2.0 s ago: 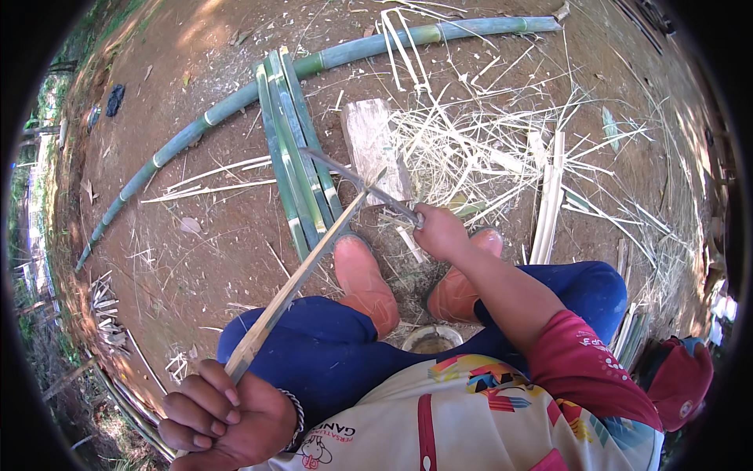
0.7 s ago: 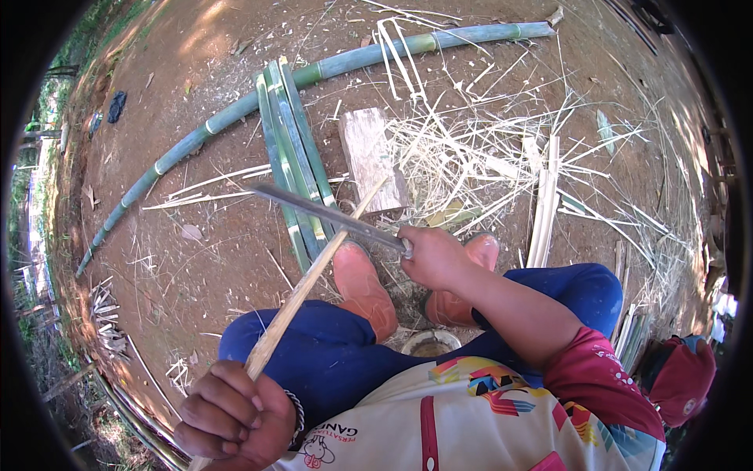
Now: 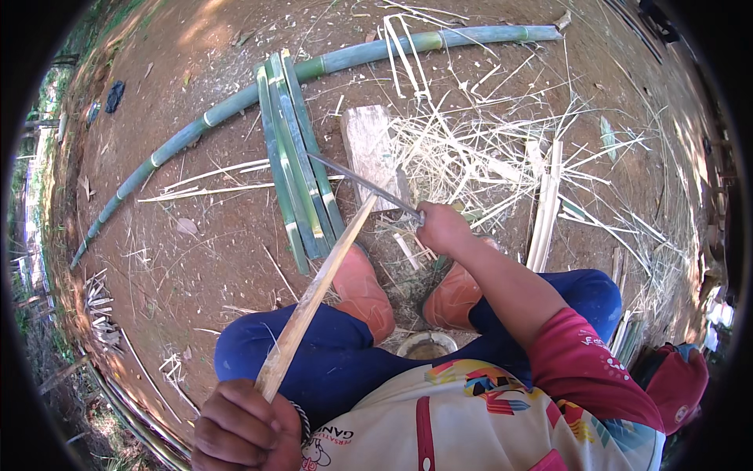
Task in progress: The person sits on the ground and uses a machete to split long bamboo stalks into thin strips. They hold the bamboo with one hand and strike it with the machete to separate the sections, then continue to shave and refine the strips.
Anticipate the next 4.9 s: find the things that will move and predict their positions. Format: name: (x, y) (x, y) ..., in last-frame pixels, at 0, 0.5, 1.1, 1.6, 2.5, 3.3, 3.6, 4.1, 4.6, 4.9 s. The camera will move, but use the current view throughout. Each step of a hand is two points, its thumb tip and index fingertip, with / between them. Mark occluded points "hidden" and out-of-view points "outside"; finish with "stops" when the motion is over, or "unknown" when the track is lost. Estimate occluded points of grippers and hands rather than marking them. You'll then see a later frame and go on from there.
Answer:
machete: (376, 190) (393, 183) (344, 225) (371, 189) (348, 210) (330, 226) (341, 219) (348, 213) (357, 209) (365, 199)
pale split bamboo strip: (318, 288) (322, 284) (330, 303) (330, 299) (327, 312) (331, 318) (331, 316) (330, 312) (326, 308) (324, 302)
right hand: (427, 228)/(424, 216) (434, 223)/(434, 214) (407, 270)/(404, 251) (417, 234)/(417, 219) (402, 266)/(404, 250) (390, 276)/(394, 257) (394, 270)/(396, 251) (400, 268)/(399, 248) (405, 253)/(406, 235) (411, 249)/(411, 231)

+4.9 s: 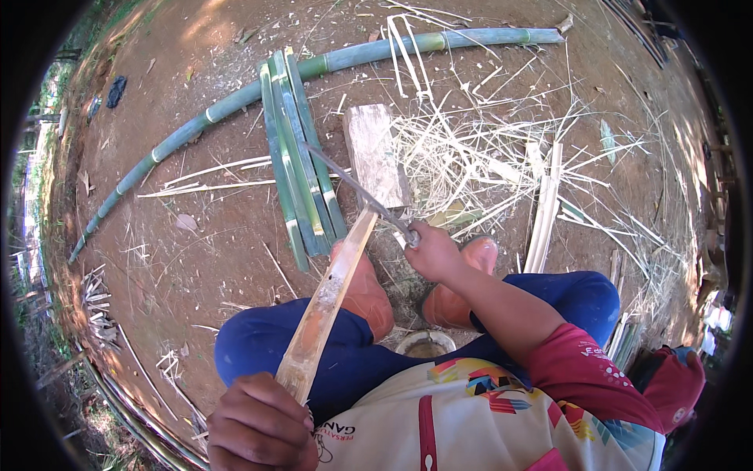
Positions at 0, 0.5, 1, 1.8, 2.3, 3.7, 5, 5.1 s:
machete: (367, 198) (382, 185) (384, 190) (376, 182) (388, 175) (309, 249) (354, 208) (327, 228)
pale split bamboo strip: (329, 294) (335, 290) (328, 288) (322, 287) (309, 299) (333, 308) (344, 298) (337, 302)
left hand: outside/(278, 469) outside/(279, 470) outside outside/(260, 465) outside/(234, 447) outside outside outside/(272, 466)
right hand: (412, 248)/(412, 230) (413, 234)/(415, 215) (417, 234)/(418, 220) (412, 227)/(412, 210) (411, 215)/(414, 208) (393, 284)/(392, 265) (405, 263)/(404, 244) (399, 267)/(399, 249)

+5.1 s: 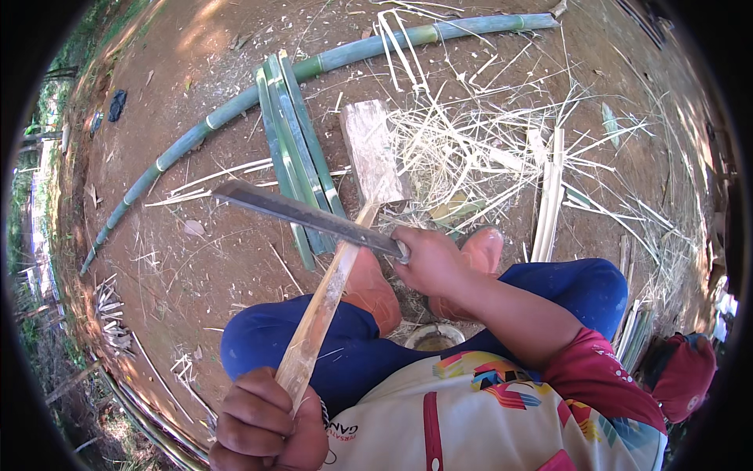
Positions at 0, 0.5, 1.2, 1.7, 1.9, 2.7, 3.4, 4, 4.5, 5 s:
machete: (327, 224) (339, 210) (347, 206) (392, 178) (369, 190) (392, 169) (322, 240) (344, 216) (367, 191) (381, 175)
pale split bamboo strip: (328, 294) (329, 288) (328, 288) (336, 277) (327, 285) (332, 290) (333, 303) (346, 298) (349, 293) (352, 292)
left hand: (273, 462)/(266, 455) outside/(268, 463) outside/(262, 463) outside/(265, 459) outside/(260, 464) outside/(262, 451) outside/(280, 460) outside outside/(298, 469) outside
right hand: (401, 260)/(400, 242) (404, 253)/(405, 235) (409, 241)/(406, 225) (425, 223)/(425, 208) (419, 227)/(417, 212) (427, 206)/(427, 197) (399, 284)/(397, 262) (410, 258)/(409, 238) (419, 236)/(415, 217) (424, 217)/(421, 202)

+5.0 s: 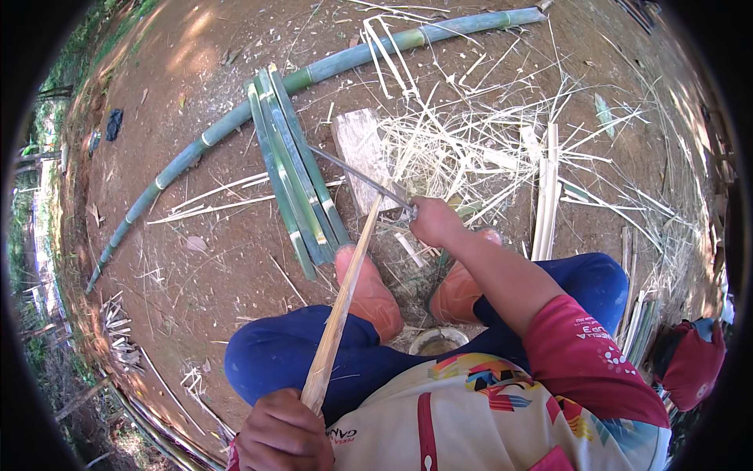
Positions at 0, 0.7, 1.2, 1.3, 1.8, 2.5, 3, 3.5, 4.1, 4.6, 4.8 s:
machete: (373, 184) (382, 175) (323, 250) (322, 249) (342, 218) (374, 185) (382, 175) (324, 229) (352, 202) (357, 191) (357, 189)
right hand: (418, 223)/(414, 208) (415, 211)/(415, 203) (400, 293)/(395, 272) (400, 293)/(396, 271) (406, 261)/(402, 240) (420, 227)/(417, 210) (416, 210)/(420, 203) (394, 272)/(394, 254) (407, 242)/(403, 224) (411, 230)/(407, 215) (410, 228)/(406, 213)

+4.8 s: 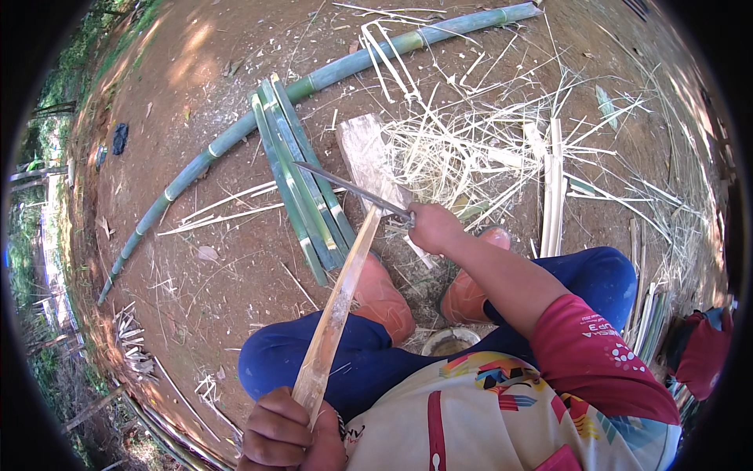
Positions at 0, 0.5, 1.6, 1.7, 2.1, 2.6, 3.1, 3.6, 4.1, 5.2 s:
machete: (364, 193) (365, 193) (382, 181) (371, 189) (358, 193) (372, 185) (379, 175) (365, 195) (361, 201) (359, 195)
left hand: outside outside outside outside outside outside outside outside/(272, 468) outside/(287, 469) outside
right hand: (418, 230)/(414, 215) (418, 225)/(413, 215) (419, 217)/(420, 210) (419, 227)/(418, 216) (414, 227)/(411, 215) (414, 220)/(415, 208) (416, 209)/(417, 200) (414, 230)/(416, 221) (422, 227)/(418, 219) (415, 217)/(410, 209)

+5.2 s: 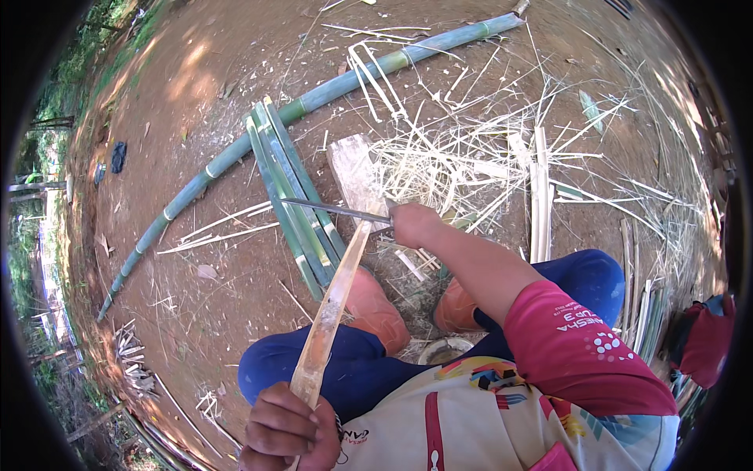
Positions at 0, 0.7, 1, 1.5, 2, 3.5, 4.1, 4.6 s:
machete: (349, 212) (352, 201) (358, 199) (357, 217) (364, 198) (357, 223) (370, 199) (364, 207)
pale split bamboo strip: (331, 312) (332, 302) (329, 302) (321, 317) (321, 312) (321, 306) (312, 313) (283, 344)
left hand: outside/(291, 467) outside/(284, 470) outside/(278, 462) outside/(277, 461) outside/(271, 460) outside/(271, 457) outside/(265, 455) outside/(246, 437)
right hand: (404, 231)/(399, 224) (398, 219)/(397, 214) (401, 220)/(398, 212) (404, 251)/(404, 241) (403, 230)/(404, 220) (413, 242)/(410, 231) (417, 225)/(416, 216) (402, 244)/(404, 233)

